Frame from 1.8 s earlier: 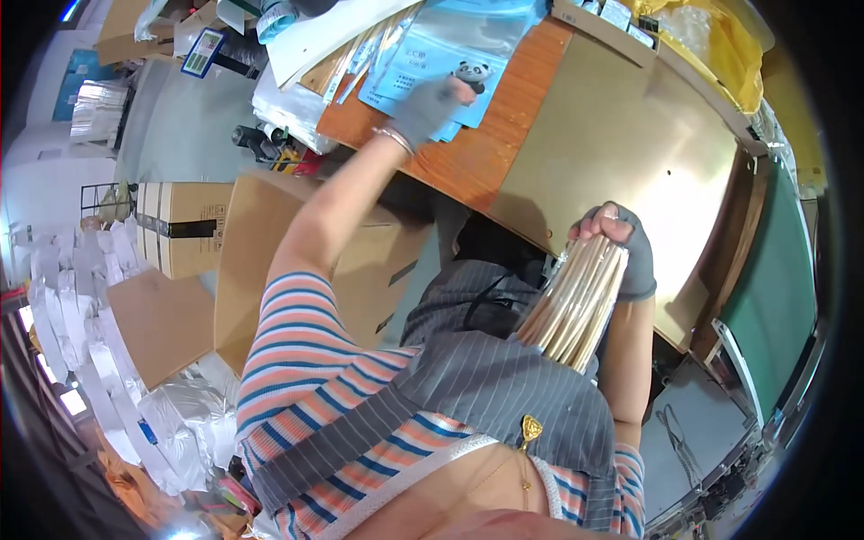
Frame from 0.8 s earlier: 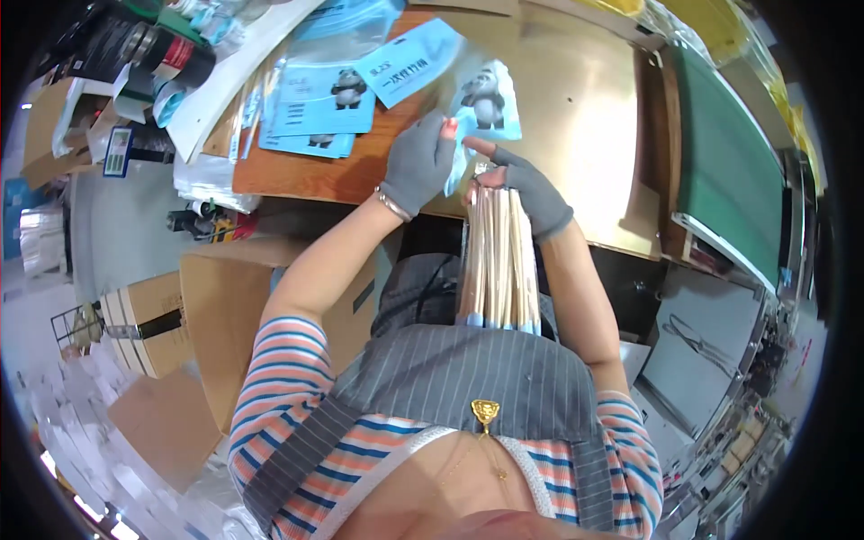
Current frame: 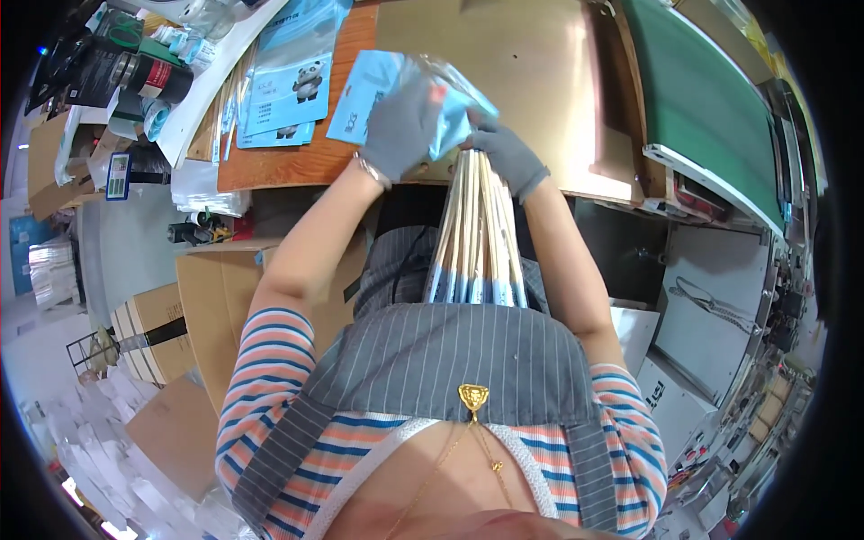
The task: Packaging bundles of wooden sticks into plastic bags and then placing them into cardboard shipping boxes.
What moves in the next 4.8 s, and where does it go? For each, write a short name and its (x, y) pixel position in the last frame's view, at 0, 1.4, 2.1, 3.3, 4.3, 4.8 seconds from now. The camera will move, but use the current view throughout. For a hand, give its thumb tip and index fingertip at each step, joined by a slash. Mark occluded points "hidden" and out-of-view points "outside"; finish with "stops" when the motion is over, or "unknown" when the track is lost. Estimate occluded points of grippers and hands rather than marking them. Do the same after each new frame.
bundle of wrapped wooden chopsticks: (475, 229) (463, 251) (353, 50) (323, 85) hidden hidden
blue panda plastic bag: (412, 97) (430, 113) (345, 39) (319, 77) hidden hidden
empty cardboard box with black tape: (153, 331) (153, 331) (153, 331) (153, 331) (153, 331) (140, 346)
left hand: (445, 98)/(431, 101) (439, 189)/(460, 170) (381, 143)/(377, 121) (356, 495)/(358, 493) (152, 414)/(157, 411) (115, 363)/(120, 369)
right hand: (468, 138)/(459, 129) (463, 150)/(450, 147) (483, 239)/(488, 230) (355, 367)/(358, 365) (168, 330)/(177, 329) (158, 323)/(169, 320)

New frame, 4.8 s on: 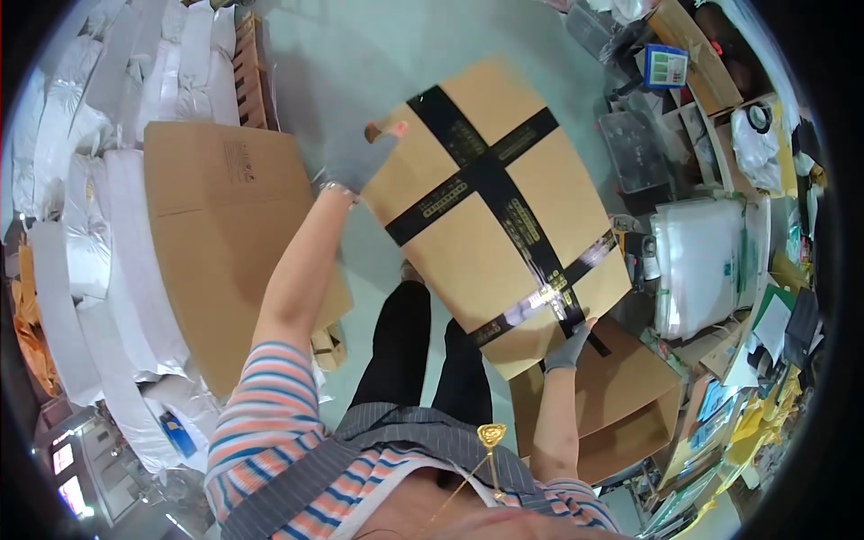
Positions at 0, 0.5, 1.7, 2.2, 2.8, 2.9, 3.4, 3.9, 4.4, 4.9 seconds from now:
empty cardboard box with black tape: (493, 216) (275, 100) (307, 96) (334, 99) stops
clear plastic liner bag: hidden hidden hidden hidden hidden hidden outside (160, 2) outside outside
left hand: (399, 130)/(372, 133) (264, 243)/(213, 199) (350, 27)/(347, 41) outside outside outside outside outside (169, 3)/outside outside/(172, 1)
right hand: (596, 316)/(576, 296) (459, 259)/(454, 268) outside outside unknown

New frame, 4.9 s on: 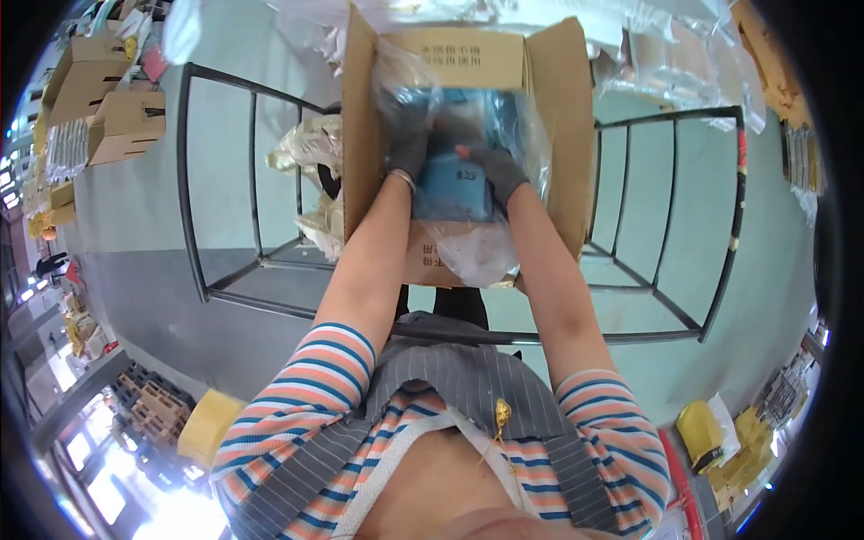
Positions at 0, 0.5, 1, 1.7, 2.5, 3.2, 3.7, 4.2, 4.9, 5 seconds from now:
stack of blue plastic bags: (454, 159) (270, 438) (130, 383) (106, 191) (118, 19) hidden hidden outside outside outside
left hand: (434, 122)/(420, 112) (200, 325)/(269, 299) (105, 377)/(110, 370) (99, 194)/(111, 187) (114, 22)/(124, 18) outside outside outside outside outside
right hand: (459, 154)/(463, 147) outside/(475, 498) (90, 361)/(96, 340) (127, 156)/(131, 164) outside/(146, 1) outside outside outside outside unknown

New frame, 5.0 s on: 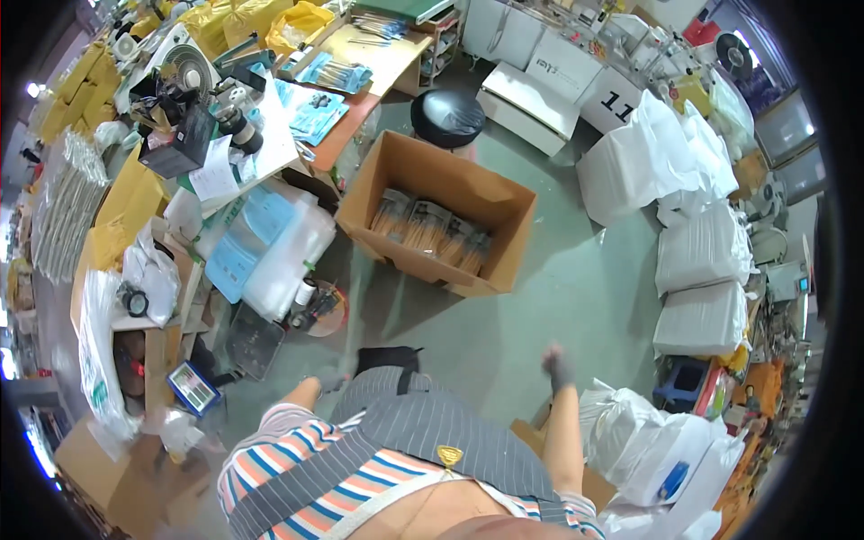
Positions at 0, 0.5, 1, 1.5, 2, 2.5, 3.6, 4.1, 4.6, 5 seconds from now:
open cardboard box of chopstick packs: (435, 216) (427, 224) (474, 170) (414, 42) stops
bundle of wrapped wooden chopsticks: (378, 27) (378, 27) (378, 27) (378, 27) (374, 38) (371, 49) (425, 52) (418, 64) stops
left hand: (346, 378)/(339, 387) (472, 270)/(467, 278) (527, 177)/(520, 181) (436, 89)/(433, 95) (368, 75)/(368, 83) (355, 44)/(362, 50) (388, 89)/(383, 91) (306, 151)/(300, 155) (316, 141)/(306, 145) (303, 139)/(302, 150)
right hand: (552, 346)/(550, 354) (636, 270)/(633, 277) (588, 102)/(586, 105) (458, 36)/(460, 27) (363, 41)/(371, 34) (360, 46)/(366, 50) (397, 50)/(397, 56) (386, 60)/(387, 65) stops

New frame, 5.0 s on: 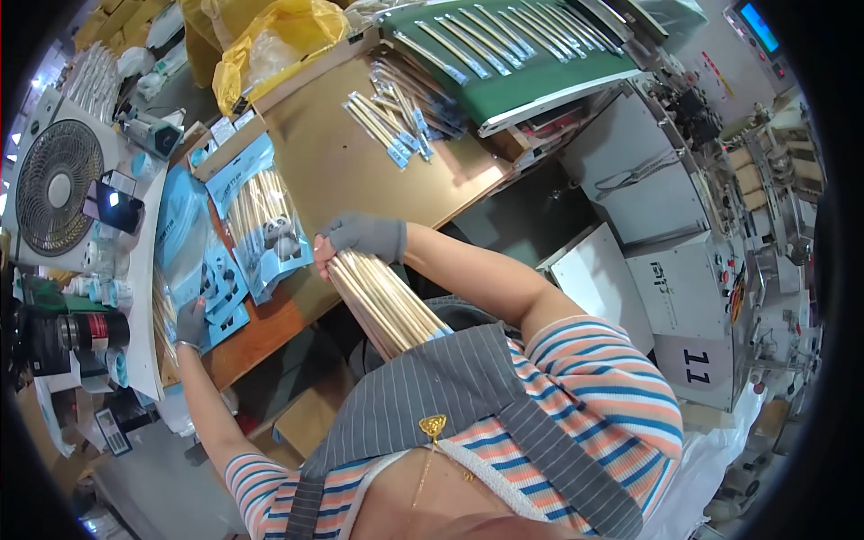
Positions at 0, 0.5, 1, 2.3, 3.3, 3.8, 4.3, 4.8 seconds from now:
bundle of wrapped wooden chopsticks: (263, 223) (263, 223) (263, 223) (263, 223) (343, 290) (316, 513) hidden hidden
blue panda plastic bag: (261, 217) (261, 217) (261, 217) (261, 217) (340, 284) (315, 512) hidden hidden
bundle of wrapped wooden chopsticks: (385, 302) (377, 307) (422, 290) hidden (340, 273) (304, 504) hidden hidden
blue panda plastic bag: (197, 256) (180, 232) (282, 207) hidden (341, 262) (288, 536) hidden hidden
bundle of wrapped wooden chopsticks: (398, 112) (398, 112) (398, 112) (398, 112) (398, 112) (398, 112) (398, 112) (378, 123)
left hand: (201, 299)/(203, 309) (170, 273)/(174, 276) (328, 220)/(328, 232) (137, 103)/(133, 122) (345, 305)/(361, 287) (311, 534)/(310, 506) (278, 489)/(278, 485) (309, 194)/(289, 189)
right hand: (319, 256)/(321, 267) (309, 263)/(299, 266) (391, 219)/(369, 216) (255, 6)/(246, 29) (386, 284)/(378, 267) (266, 427)/(245, 377) (336, 215)/(346, 158) (375, 108)/(394, 95)

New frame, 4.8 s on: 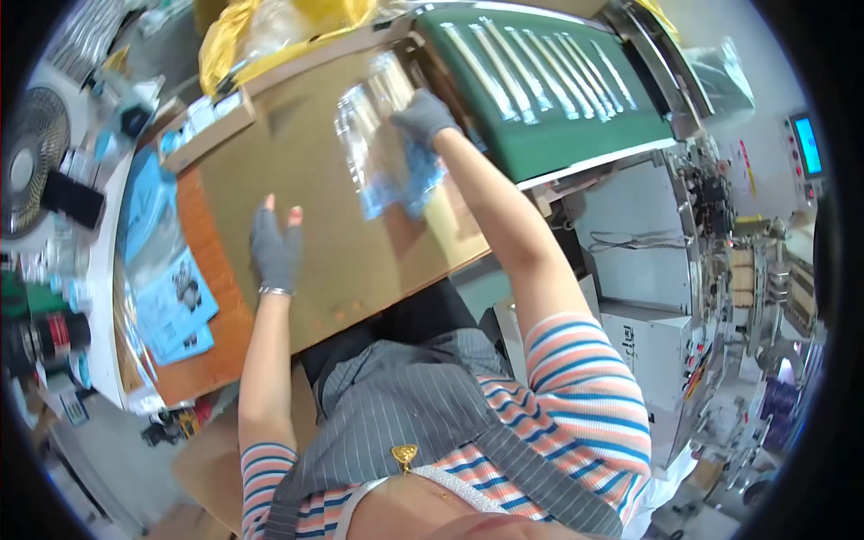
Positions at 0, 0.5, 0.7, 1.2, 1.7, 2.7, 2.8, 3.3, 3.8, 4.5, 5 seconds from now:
bundle of wrapped wooden chopsticks: (387, 139) (367, 152) (352, 157) (361, 155) (325, 177) (358, 369) (360, 368) (350, 376) (348, 381) (383, 357) (290, 324)
blue panda plastic bag: (162, 256) (162, 256) (162, 256) (162, 256) (162, 256) (162, 256) (162, 256) (163, 256) (202, 244) (316, 286) (301, 267)
left hand: (293, 212)/(270, 199) (353, 180)/(310, 159) (341, 184)/(299, 164) (338, 180)/(305, 162) (329, 147)/(329, 157) (333, 340)/(355, 304) (337, 339)/(346, 304) (173, 298)/(168, 299) (234, 267)/(235, 271) (343, 347)/(339, 349) (245, 284)/(232, 266)
right hand: (388, 118)/(412, 105) (601, 84)/(615, 90) (493, 83)/(504, 64) (388, 81)/(410, 60) (322, 149)/(321, 149) (303, 309)/(298, 307) (304, 311)/(303, 313) (302, 299)/(316, 310) (298, 316)/(274, 294) (387, 322)/(370, 333) (356, 242)/(364, 233)

